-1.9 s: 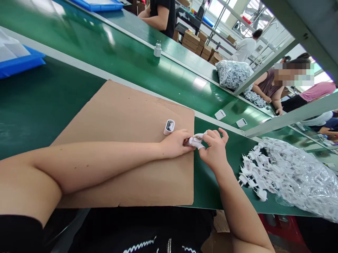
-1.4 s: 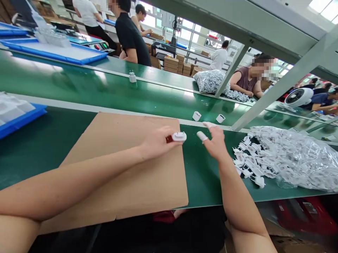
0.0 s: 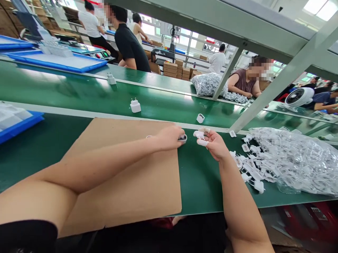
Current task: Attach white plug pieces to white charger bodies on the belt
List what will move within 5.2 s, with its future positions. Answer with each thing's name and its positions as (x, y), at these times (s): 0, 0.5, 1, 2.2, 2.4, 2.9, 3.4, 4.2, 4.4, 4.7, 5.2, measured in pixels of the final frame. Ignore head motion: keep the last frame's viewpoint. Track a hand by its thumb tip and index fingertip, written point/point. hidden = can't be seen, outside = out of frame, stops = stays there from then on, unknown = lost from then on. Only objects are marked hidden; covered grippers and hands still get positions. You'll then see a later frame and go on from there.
white charger body: (182, 138) (180, 144) (180, 144) (164, 109) (156, 107) (129, 105) stops
white charger body: (201, 118) (201, 118) (201, 118) (201, 118) (201, 118) (168, 112) (214, 153) (177, 145) (176, 145) stops
white two-pin plug piece: (199, 134) (189, 142) (186, 142) (165, 105) (156, 103) (131, 101) stops
white two-pin plug piece: hidden hidden hidden hidden hidden (219, 135) (208, 134) (198, 137) (190, 140) (190, 139) (182, 144)
left hand: (183, 141)/(182, 139) (182, 149)/(181, 146) (183, 148)/(180, 148) (166, 114)/(163, 109) (156, 110)/(153, 105) (161, 117)/(160, 112) (174, 137)/(178, 137) (179, 151)/(182, 145) (180, 150)/(181, 148) stops
right hand: (197, 141)/(197, 130) (184, 142)/(183, 138) (187, 143)/(180, 138) (221, 136)/(232, 133) (223, 136)/(232, 133) (219, 139)/(221, 134) (208, 135)/(211, 132) (195, 136)/(193, 131) (186, 147)/(186, 134) (191, 141)/(186, 135) (187, 145)/(179, 140)

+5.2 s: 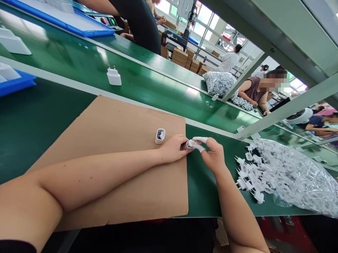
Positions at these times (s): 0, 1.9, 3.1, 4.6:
white charger body: (190, 144) (95, 70) stops
white charger body: (160, 136) (160, 136) (182, 143) (183, 145)
white two-pin plug piece: (193, 143) (91, 61) stops
white two-pin plug piece: hidden (229, 146) (186, 139) (186, 143)
left hand: (191, 150)/(189, 148) (164, 118)/(169, 105) (186, 149)/(181, 147) (185, 149)/(179, 147)
right hand: (199, 146)/(192, 139) (219, 147)/(219, 138) (190, 142)/(190, 138) (189, 146)/(184, 144)

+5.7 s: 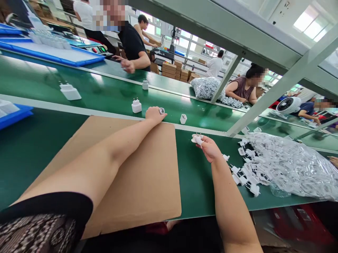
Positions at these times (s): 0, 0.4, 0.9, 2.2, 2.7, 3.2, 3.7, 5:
white charger body: (162, 111) (171, 144) (172, 150) (171, 151) (172, 153) (170, 152) (170, 153) (122, 103)
white two-pin plug piece: (198, 139) (189, 139) (167, 147) (167, 153) (168, 156) (162, 154) (165, 154) (123, 99)
left hand: (167, 114)/(160, 112) (172, 149)/(175, 144) (172, 155)/(169, 152) (170, 164)/(170, 159) (171, 163)/(169, 160) (171, 160)/(169, 158) (170, 160)/(169, 158) (126, 107)/(123, 97)
right hand: (192, 139)/(192, 136) (185, 139)/(186, 135) (173, 148)/(168, 144) (178, 154)/(167, 150) (175, 155)/(171, 148) (171, 150)/(168, 147) (176, 153)/(171, 151) (189, 139)/(188, 137)

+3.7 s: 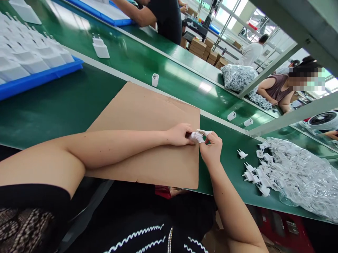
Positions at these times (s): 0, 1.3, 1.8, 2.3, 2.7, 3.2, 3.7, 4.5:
white charger body: (194, 137) (162, 77) (149, 71) stops
white charger body: (155, 79) hidden (210, 136) (191, 126) (178, 124) (179, 124) (185, 128) (165, 80)
white two-pin plug piece: (198, 136) (165, 73) (150, 64) stops
white two-pin plug piece: hidden (259, 132) (241, 142) (200, 122) (182, 122) (184, 124) (189, 126) (165, 75)
left hand: (195, 143)/(193, 141) (163, 82)/(162, 71) (195, 147)/(191, 128) (192, 143)/(191, 135) (192, 142)/(188, 136) (191, 142)/(187, 136) (191, 141)/(188, 136) (168, 94)/(164, 92)
right hand: (201, 139)/(197, 136) (221, 129)/(216, 127) (206, 134)/(206, 130) (202, 133)/(200, 130) (201, 139)/(196, 139) (200, 139)/(195, 140) (201, 137)/(198, 139) (242, 166)/(266, 171)

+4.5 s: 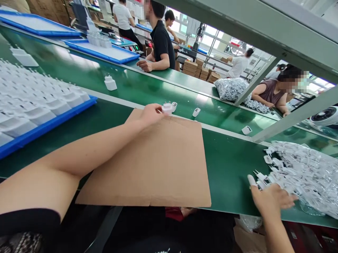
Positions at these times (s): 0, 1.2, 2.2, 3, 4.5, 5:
white charger body: (167, 109) (123, 90) stops
white charger body: (174, 106) (198, 148) (196, 149) (196, 149) (198, 148) (181, 107)
white charger body: (196, 112) (196, 112) (196, 112) (177, 128) (178, 132) (178, 132)
white two-pin plug piece: (167, 105) (121, 86) stops
white two-pin plug piece: hidden (233, 149) (207, 135) (220, 144) (203, 145) (176, 101)
left hand: (170, 115)/(165, 113) (198, 153)/(195, 151) (192, 141)/(194, 132) (178, 134)/(180, 118) (200, 155)/(195, 151) (174, 109)/(170, 105)
right hand: (251, 176)/(276, 178) (225, 155)/(225, 150) (208, 142)/(209, 136) (204, 144)/(205, 140) (203, 150)/(199, 146) (219, 154)/(220, 147)

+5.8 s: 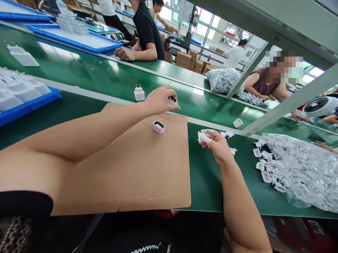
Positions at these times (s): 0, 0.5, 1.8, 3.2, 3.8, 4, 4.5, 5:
white charger body: (173, 100) (176, 145) (170, 140) (167, 140) (180, 135) (173, 99) (162, 96) (162, 96)
white two-pin plug piece: (203, 137) (193, 138) (177, 139) (177, 139) (182, 132) (172, 97) (157, 92) (145, 89)
white two-pin plug piece: hidden hidden hidden hidden hidden (219, 143) (211, 138) (207, 134)
left hand: (178, 111)/(174, 104) (188, 152)/(183, 144) (185, 149)/(184, 144) (185, 148)/(181, 146) (187, 141)/(184, 135) (180, 110)/(176, 104) (176, 98)/(162, 90) (185, 112)/(184, 107)
right hand: (202, 139)/(201, 131) (195, 138)/(196, 133) (187, 143)/(183, 138) (189, 143)/(183, 141) (199, 136)/(201, 127) (218, 143)/(218, 138) (210, 138)/(206, 132) (207, 133)/(204, 130)

